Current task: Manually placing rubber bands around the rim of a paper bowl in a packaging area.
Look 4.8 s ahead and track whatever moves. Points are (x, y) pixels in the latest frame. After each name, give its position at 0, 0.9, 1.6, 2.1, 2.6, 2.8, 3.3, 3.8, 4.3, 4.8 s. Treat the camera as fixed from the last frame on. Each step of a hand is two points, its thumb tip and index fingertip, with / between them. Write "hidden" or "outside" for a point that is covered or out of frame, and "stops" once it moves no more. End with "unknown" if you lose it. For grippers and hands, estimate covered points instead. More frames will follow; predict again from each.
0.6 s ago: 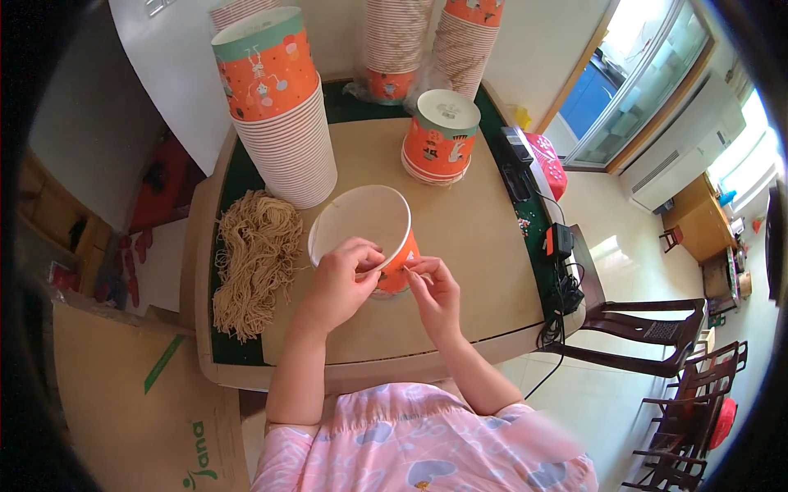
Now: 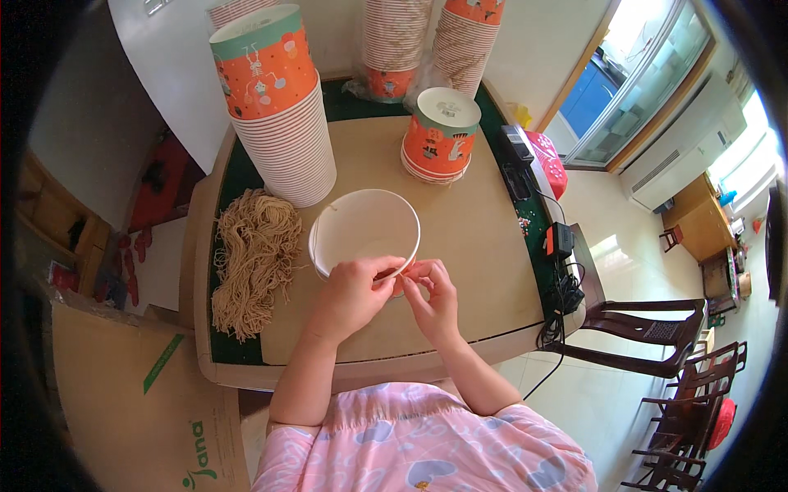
orange paper bowl with white interior: (364, 236) (369, 251) (351, 272) stops
single beige string: (396, 276) (423, 298) (419, 283) (423, 291) (417, 288) (419, 287) (432, 284) (427, 284) (410, 291) (418, 289)
left hand: (395, 278)/(404, 261) (417, 286)/(417, 284) (418, 290)/(419, 267) (412, 285)/(414, 267) (414, 290)/(412, 286) (418, 287)/(414, 287) (427, 286)/(424, 283) (419, 271)/(419, 278) (422, 274)/(414, 296) (426, 284)/(420, 290)
right hand: (404, 281)/(407, 278) (433, 297)/(437, 289) (422, 289)/(427, 264) (430, 287)/(433, 270) (425, 294)/(427, 282) (424, 295)/(426, 283) (437, 284)/(439, 281) (431, 289)/(433, 284) (417, 298)/(419, 293) (419, 294)/(424, 291)

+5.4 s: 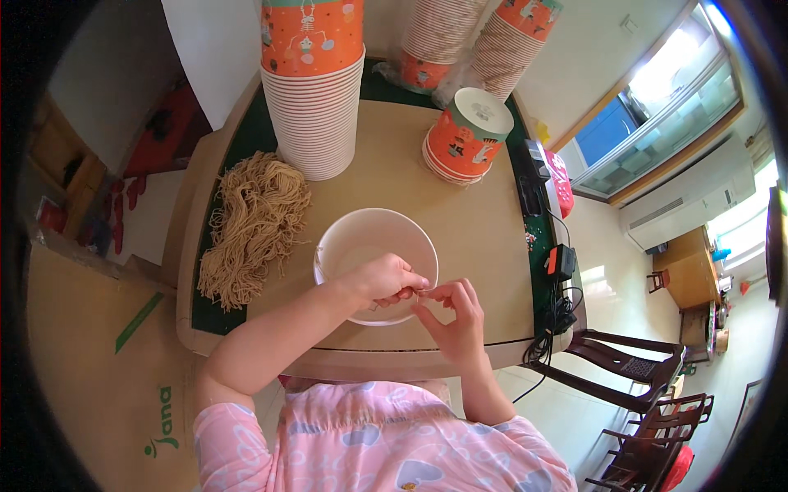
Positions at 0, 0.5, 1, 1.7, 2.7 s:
left hand: (427, 282)/(416, 295) (429, 280)/(424, 290) (430, 286)/(424, 286) (425, 298)/(422, 295) (421, 290)/(418, 290)
right hand: (420, 303)/(431, 295) (427, 302)/(431, 297) (439, 293)/(444, 287) (435, 291)/(456, 268) (432, 295)/(453, 266)

